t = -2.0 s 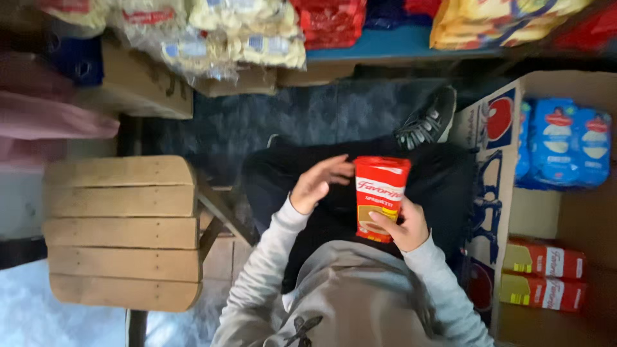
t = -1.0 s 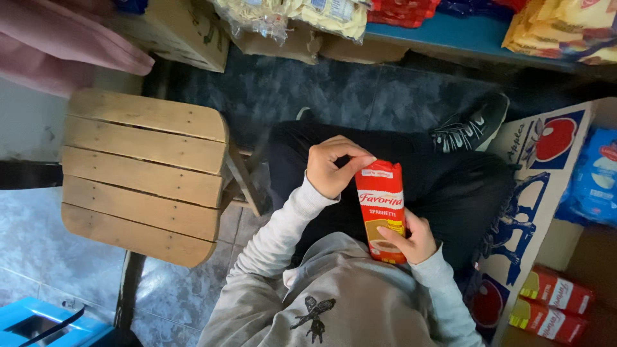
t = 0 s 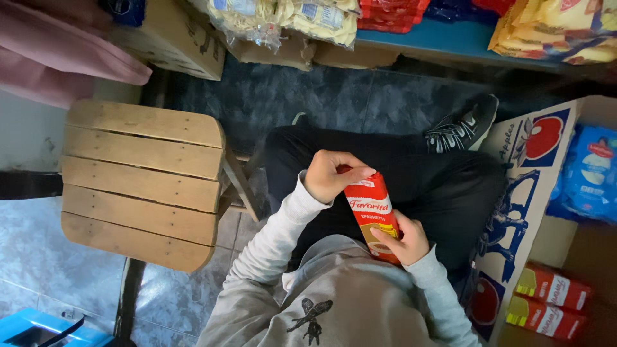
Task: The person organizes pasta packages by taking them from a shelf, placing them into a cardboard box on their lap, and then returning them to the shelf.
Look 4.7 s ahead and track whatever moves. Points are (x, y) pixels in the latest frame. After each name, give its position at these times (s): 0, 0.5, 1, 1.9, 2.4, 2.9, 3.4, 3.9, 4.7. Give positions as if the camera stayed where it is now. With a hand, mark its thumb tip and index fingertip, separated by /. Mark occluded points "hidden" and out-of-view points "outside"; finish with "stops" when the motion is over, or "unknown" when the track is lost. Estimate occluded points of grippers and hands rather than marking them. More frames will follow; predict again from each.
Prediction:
red Favorita spaghetti package: (374, 221) (383, 214) (390, 212) (377, 225) (389, 228) (396, 216) (437, 165) (442, 146) (448, 148)
left hand: (370, 172)/(368, 174) (383, 159)/(383, 163) (392, 151)/(390, 154) (376, 178)/(374, 174) (371, 185)/(372, 182) (369, 160)/(376, 157) (375, 188)/(373, 196) (381, 187)/(374, 198) (397, 199)/(391, 206)
right hand: (371, 233)/(380, 220) (378, 227)/(386, 214) (387, 223)/(389, 209) (376, 233)/(382, 216) (386, 234)/(390, 217) (389, 227)/(395, 210) (426, 169)/(436, 162) (434, 147)/(442, 146) (445, 146)/(450, 147)

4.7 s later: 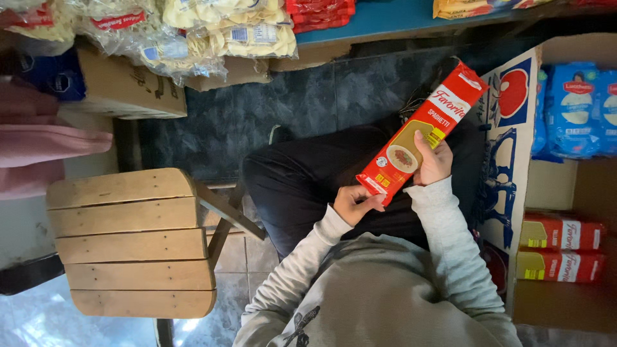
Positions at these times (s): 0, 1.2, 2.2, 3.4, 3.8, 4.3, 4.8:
red Favorita spaghetti package: (422, 134) (409, 175) (550, 245) (584, 235) (541, 224) (518, 219) (554, 231)
left hand: (385, 197)/(381, 205) (389, 222)/(391, 202) (507, 277)/(516, 256) (567, 247)/(560, 235) (516, 235)/(514, 221) (495, 230)/(495, 208) (564, 251)/(550, 220)
right hand: (419, 132)/(424, 130) (391, 188)/(405, 173) (461, 280)/(456, 286) (503, 283)/(493, 293) (505, 285)/(496, 296) (500, 290)/(496, 297) (498, 291)/(495, 298)

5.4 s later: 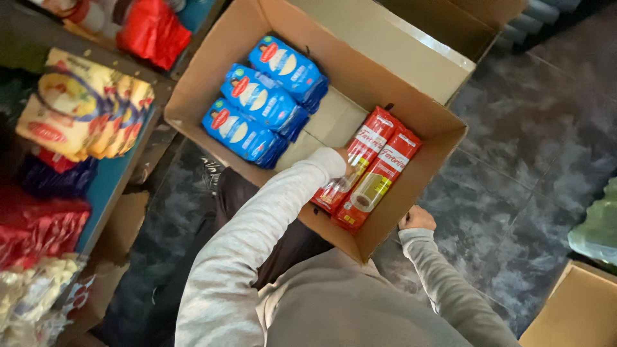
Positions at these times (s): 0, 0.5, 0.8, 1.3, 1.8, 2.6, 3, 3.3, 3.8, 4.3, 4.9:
red Favorita spaghetti package: (357, 159) (343, 169) stops
red Favorita tallarin package: hidden hidden hidden (20, 127) (20, 127) (20, 127) (22, 130) (13, 139) (15, 152) (44, 136) (81, 183)
left hand: (360, 172)/(346, 153) (313, 179)/(310, 157) (259, 226)/(258, 203) (217, 252)/(211, 242) (198, 256)/(191, 251) (60, 153)/(90, 153) (64, 158)/(79, 158) (63, 172)/(79, 174) (48, 185)/(82, 184) (85, 152)/(88, 150) (119, 207)/(120, 197)
right hand: (407, 212)/(409, 220) (395, 209)/(403, 215) (358, 237)/(366, 242) (298, 271)/(313, 265) (235, 269)/(251, 264) (242, 259)/(261, 258) (239, 261)/(255, 259) (241, 258)/(258, 256) (241, 256)/(258, 254) (237, 258)/(256, 257) (234, 264)/(252, 259)

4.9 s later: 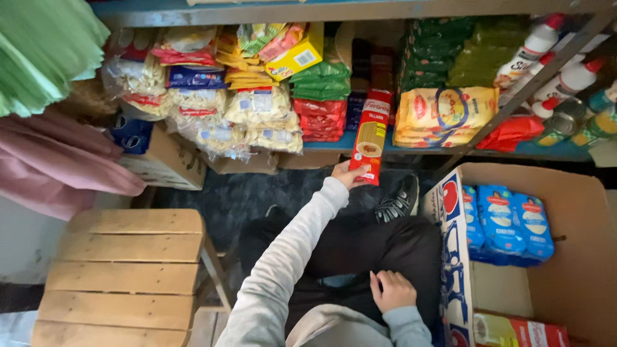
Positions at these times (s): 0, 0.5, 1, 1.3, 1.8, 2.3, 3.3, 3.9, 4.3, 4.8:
red Favorita tallarin package: (371, 136) (357, 200) (385, 258) (389, 253) (386, 249) (387, 247) (390, 246) (350, 272) (353, 277) (354, 284)
left hand: (369, 167)/(365, 161) (347, 243)/(345, 232) (353, 299)/(353, 286) (340, 278)/(340, 275) (327, 262)/(325, 270) (333, 265)/(330, 274) (321, 259)/(329, 271) (313, 229)/(326, 221) (325, 235)/(325, 231) (318, 233)/(316, 239)
right hand: (371, 274)/(380, 287) (376, 265)/(378, 271) (377, 262)/(383, 241) (384, 252)/(396, 238) (391, 249)/(397, 237) (391, 245)/(395, 236) (393, 246)/(397, 235) (353, 283)/(354, 266) (354, 287)/(356, 269) (357, 295)/(357, 280)

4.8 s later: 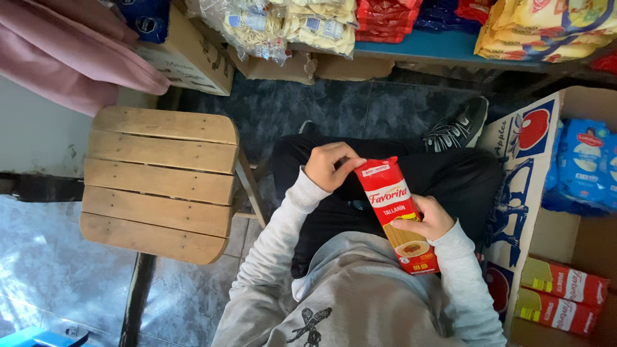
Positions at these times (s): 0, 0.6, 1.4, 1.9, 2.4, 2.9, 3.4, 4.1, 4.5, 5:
red Favorita tallarin package: (397, 217) (391, 223) (396, 219) (393, 218) (415, 187) (422, 202) (491, 219) (595, 276) (587, 292) (565, 304)
left hand: (364, 158)/(360, 164) (377, 170)/(373, 165) (365, 169)/(360, 166) (358, 162)/(349, 163) (381, 190)/(385, 180) (401, 228)/(410, 206) (454, 239)/(470, 219) (566, 283)/(572, 265) (575, 297)/(576, 283) (560, 314)/(553, 294)
right hand: (393, 225)/(394, 210) (386, 229)/(388, 218) (392, 225)/(393, 213) (389, 225)/(390, 212) (405, 188)/(411, 179) (427, 200)/(423, 197) (422, 269)/(428, 283) (492, 332)/(475, 344) (493, 332)/(477, 342) (495, 331)/(480, 341)

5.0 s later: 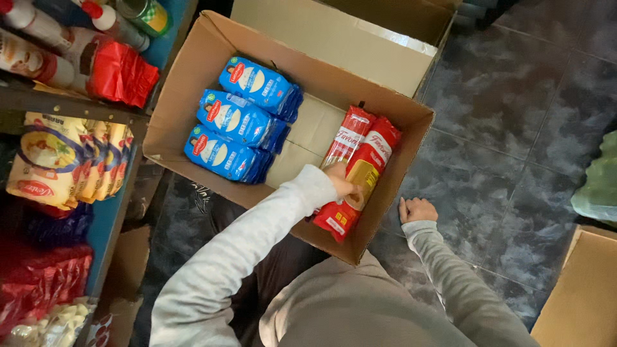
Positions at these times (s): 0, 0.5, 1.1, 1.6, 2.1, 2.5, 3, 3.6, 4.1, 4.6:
red Favorita tallarin package: (359, 178) (367, 179) (368, 177) (371, 177) (371, 179) (370, 180) (367, 179) (373, 183) (371, 180) (370, 178)
left hand: (362, 193)/(352, 179) (352, 194)/(351, 188) (362, 192)/(354, 174) (372, 178)/(360, 163) (362, 181)/(357, 171) (359, 180)/(352, 171) (363, 205)/(365, 205) (395, 138)/(402, 140) (383, 170)/(374, 167) (360, 226)/(347, 202)
right hand: (401, 200)/(410, 215) (402, 201)/(409, 215) (403, 200)/(411, 215) (405, 203)/(411, 216) (407, 205)/(411, 216) (408, 207)/(412, 217) (408, 209)/(413, 218) (410, 213)/(414, 220) (407, 208)/(412, 217) (403, 206)/(411, 218)

